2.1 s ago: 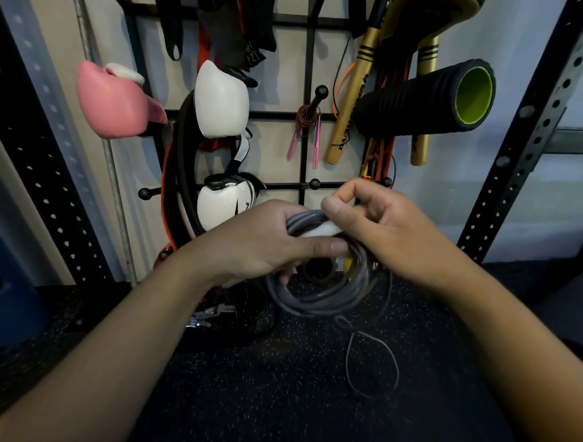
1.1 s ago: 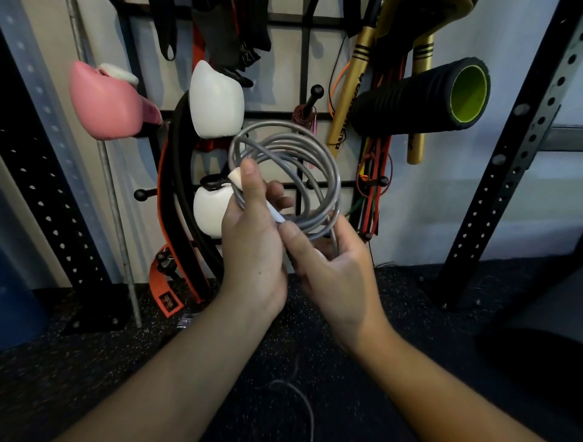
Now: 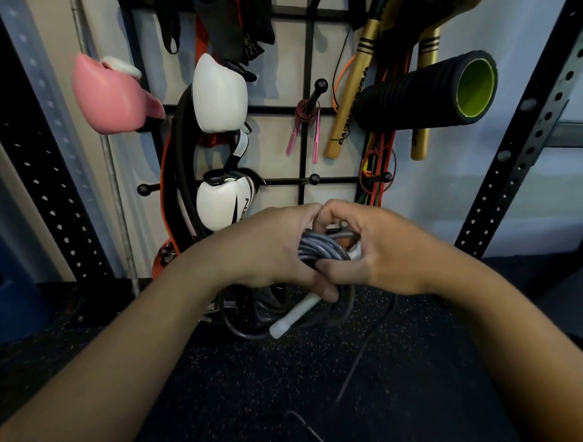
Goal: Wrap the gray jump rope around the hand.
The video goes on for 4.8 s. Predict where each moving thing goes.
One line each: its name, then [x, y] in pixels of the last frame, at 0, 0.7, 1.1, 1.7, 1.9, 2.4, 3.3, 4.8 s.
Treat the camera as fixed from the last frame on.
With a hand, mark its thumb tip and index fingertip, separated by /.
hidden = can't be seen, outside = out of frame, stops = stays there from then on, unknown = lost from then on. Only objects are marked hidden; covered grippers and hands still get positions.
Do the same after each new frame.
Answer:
gray jump rope with white handle: [308, 278] [307, 219] [312, 208] [302, 277] [314, 279] [298, 166] [308, 229] [298, 291]
left hand: [337, 304]/[341, 238] [320, 206]/[307, 195] [307, 177]/[299, 180] [321, 269]/[310, 254] [342, 268]/[337, 256] [265, 131]/[277, 163] [303, 236]/[309, 158] [323, 289]/[339, 247]
right hand: [318, 272]/[319, 243] [389, 151]/[360, 210] [325, 189]/[326, 215] [303, 223]/[308, 217] [308, 211]/[313, 221] [366, 191]/[317, 225] [322, 237]/[329, 240] [343, 193]/[338, 210]

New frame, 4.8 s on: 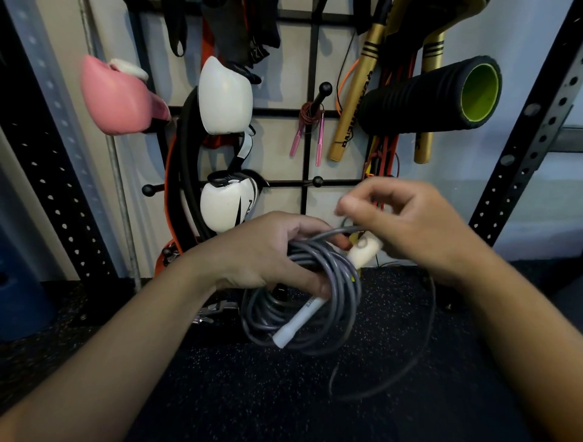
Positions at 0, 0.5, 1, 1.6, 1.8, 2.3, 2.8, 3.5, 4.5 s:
gray jump rope with white handle: [303, 293] [324, 215] [331, 230] [335, 292] [338, 271] [317, 182] [301, 200] [324, 279] [315, 266]
left hand: [328, 291]/[344, 250] [314, 184]/[303, 183] [329, 208]/[285, 135] [347, 282]/[335, 274] [353, 257]/[347, 249] [288, 161]/[292, 189] [291, 193]/[305, 215] [355, 328]/[376, 208] [331, 255]/[340, 236]
right hand: [349, 197]/[343, 214] [332, 192]/[326, 198] [335, 211]/[328, 216] [321, 219]/[327, 222] [347, 183]/[337, 217] [366, 195]/[332, 220] [319, 221]/[319, 233] [325, 282]/[333, 266] [377, 184]/[371, 217]

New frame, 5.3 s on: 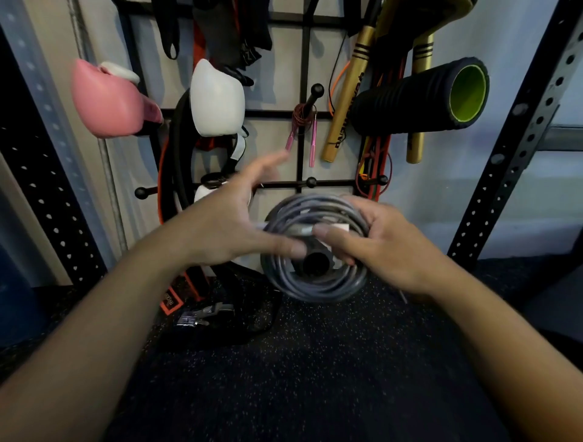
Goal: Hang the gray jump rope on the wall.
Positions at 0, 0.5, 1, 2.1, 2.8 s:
gray jump rope with white handle: [315, 248] [312, 211] [328, 207] [312, 181] [304, 191]
left hand: [308, 253]/[292, 161] [312, 196]/[304, 188] [322, 173]/[313, 160] [307, 166]/[304, 162] [301, 181]/[298, 177]
right hand: [319, 231]/[311, 223] [342, 194]/[328, 178] [371, 180]/[342, 191] [327, 171]/[318, 166] [318, 184]/[315, 177]

